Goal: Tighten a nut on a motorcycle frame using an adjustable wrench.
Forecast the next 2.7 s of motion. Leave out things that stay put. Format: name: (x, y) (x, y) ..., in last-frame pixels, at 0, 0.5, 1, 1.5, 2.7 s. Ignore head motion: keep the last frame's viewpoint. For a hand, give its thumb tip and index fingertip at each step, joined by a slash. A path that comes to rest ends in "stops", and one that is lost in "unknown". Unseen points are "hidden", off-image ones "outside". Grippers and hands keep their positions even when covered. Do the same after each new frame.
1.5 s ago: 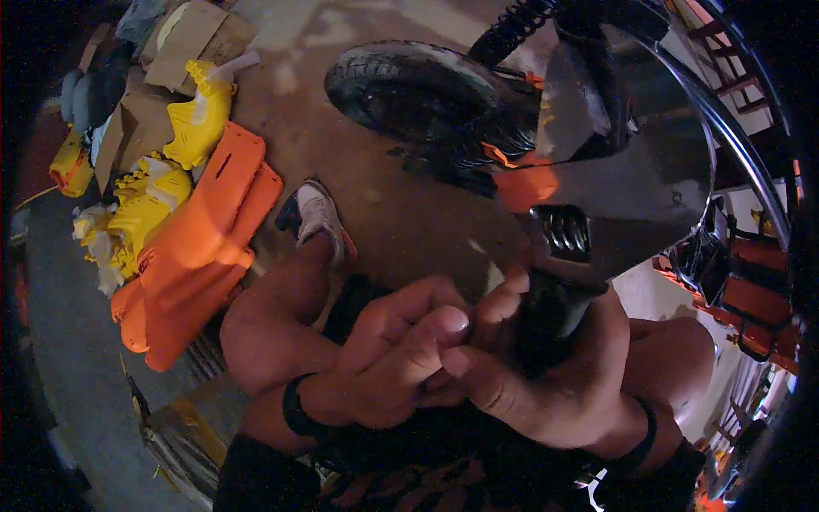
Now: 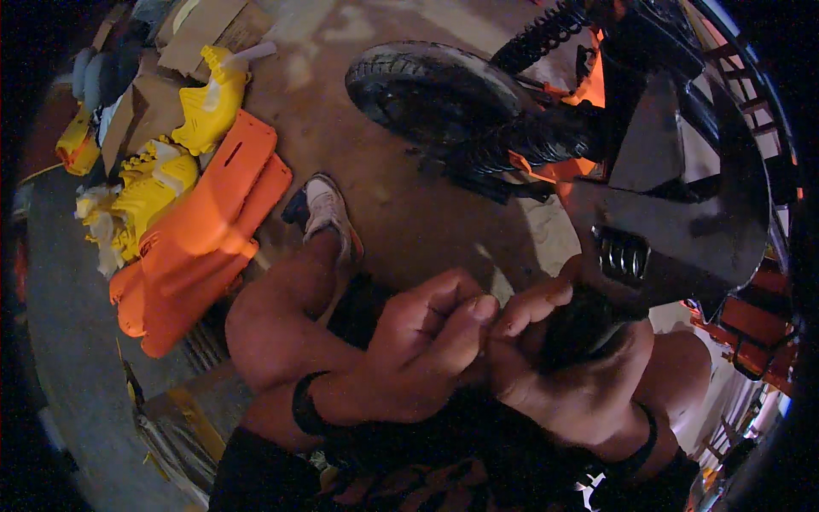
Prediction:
black cordless power driver: (646, 243) (649, 234) (633, 231) (657, 265) (640, 238)
left hand: (480, 307)/(482, 320) (478, 307)/(486, 328) (481, 320)/(488, 343) (473, 312)/(481, 331) (487, 323)/(484, 337)
right hand: (496, 349)/(566, 265) (492, 357)/(553, 279) (479, 374)/(548, 268) (480, 383)/(547, 299) (496, 360)/(538, 291)

